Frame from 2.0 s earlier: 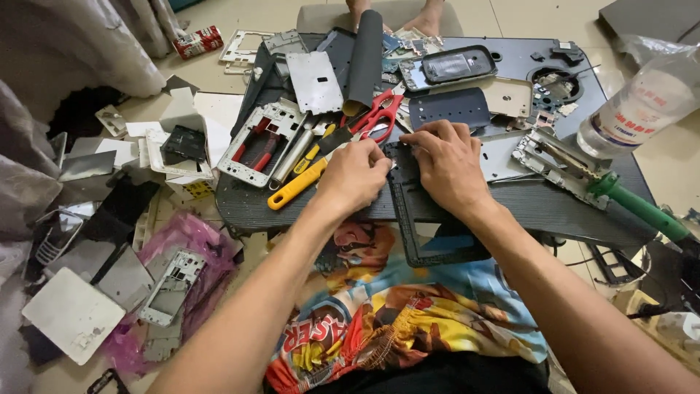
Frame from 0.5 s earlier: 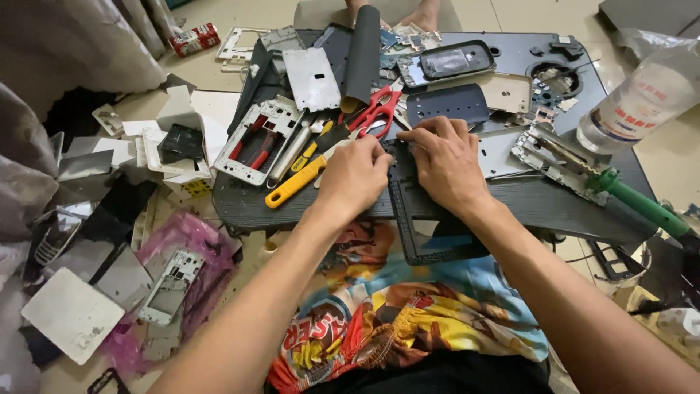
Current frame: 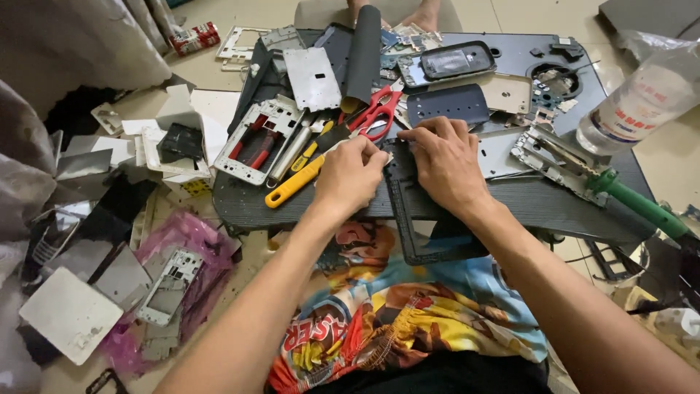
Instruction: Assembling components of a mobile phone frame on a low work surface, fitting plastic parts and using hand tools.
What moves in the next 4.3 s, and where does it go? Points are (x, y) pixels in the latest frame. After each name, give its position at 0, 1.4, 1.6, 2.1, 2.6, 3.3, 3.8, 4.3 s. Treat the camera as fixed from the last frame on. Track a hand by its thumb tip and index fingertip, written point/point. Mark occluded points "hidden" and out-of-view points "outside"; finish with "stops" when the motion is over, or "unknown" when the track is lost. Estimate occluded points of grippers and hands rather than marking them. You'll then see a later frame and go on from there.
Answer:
left hand: (378, 156)/(377, 162) (380, 154)/(379, 157) (381, 157)/(378, 160) (381, 160)/(380, 165) (381, 163)/(381, 167) (379, 164)/(379, 168) (378, 171)/(379, 175) (378, 160)/(379, 165)

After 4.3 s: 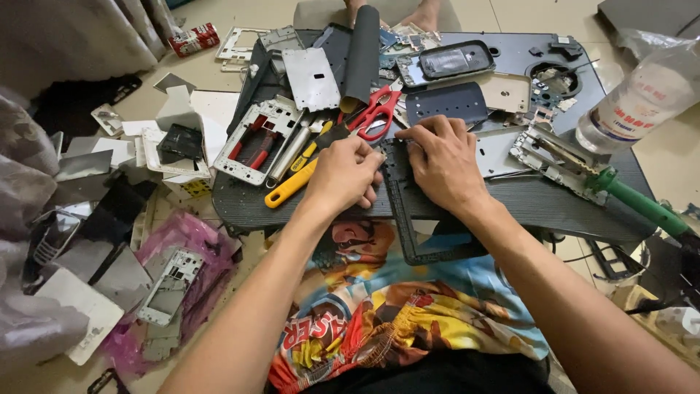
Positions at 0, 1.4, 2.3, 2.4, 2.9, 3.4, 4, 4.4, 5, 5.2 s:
black plastic phone frame: (430, 202) (430, 203) (419, 218) (415, 219) (426, 169) (434, 182) (431, 187) stops
green-handled soldering iron: (608, 182) (608, 182) (608, 182) (608, 182) (608, 182) (608, 182) (603, 180) (589, 132) (568, 137) (568, 137)
small silver metal piece: (383, 155) (376, 142) (371, 137) (370, 136) (327, 126) (347, 134) (353, 135) (355, 135) stops
left hand: (378, 160)/(379, 164) (376, 149)/(376, 157) (369, 140)/(372, 150) (369, 139)/(371, 149) (323, 127)/(331, 136) (344, 135)/(348, 146) (351, 135)/(352, 147) (355, 137)/(354, 151) (355, 136)/(355, 147) (358, 135)/(360, 146)
right hand: (411, 148)/(400, 139) (413, 151)/(402, 133) (390, 230)/(422, 173) (388, 231)/(413, 168) (393, 215)/(364, 161) (414, 227)/(383, 188) (610, 196)/(612, 177) (590, 145)/(599, 126) (483, 139)/(499, 113) (453, 150)/(462, 122)

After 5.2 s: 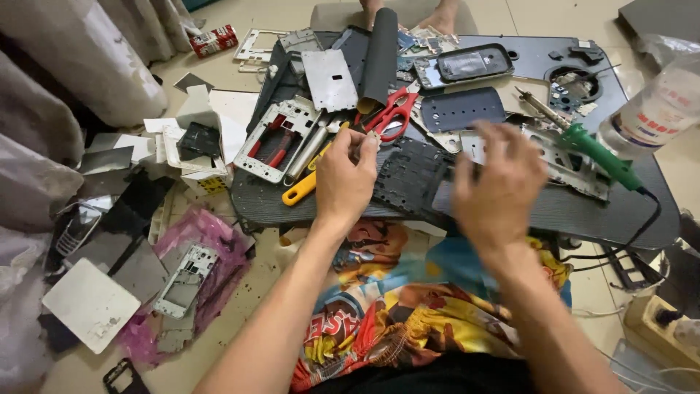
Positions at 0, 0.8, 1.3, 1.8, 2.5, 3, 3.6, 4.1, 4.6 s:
black plastic phone frame: (440, 188) (440, 188) (440, 188) (457, 174) stops
green-handled soldering iron: (583, 142) (588, 164) (591, 171) stops
small silver metal piece: (373, 138) (372, 138) (373, 138) (371, 144) (384, 164) stops
left hand: (372, 138)/(373, 149) (371, 141)/(369, 153) (371, 140)/(371, 151) (371, 145)/(373, 155) (377, 165)/(378, 176) (381, 164)/(377, 174) (380, 168)/(378, 173) (379, 169)/(379, 179) (383, 165)/(379, 171)
right hand: (467, 154)/(476, 126) (594, 182)/(595, 145) (375, 214)/(426, 139) (398, 213)/(409, 134) (384, 214)/(402, 147) stops

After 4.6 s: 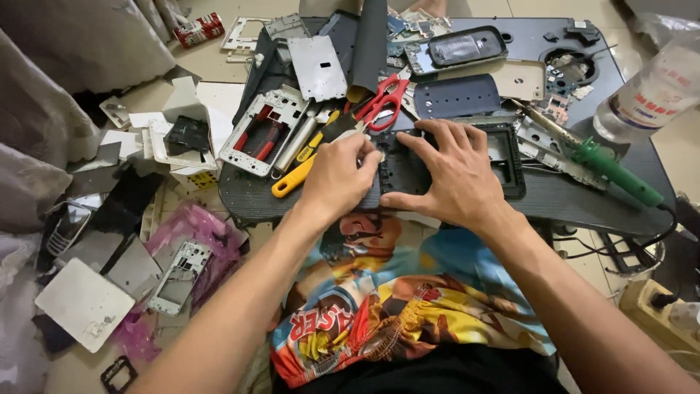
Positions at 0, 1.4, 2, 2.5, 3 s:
left hand: (377, 155)/(374, 160) (376, 160)/(372, 163) (375, 161)/(371, 169) stops

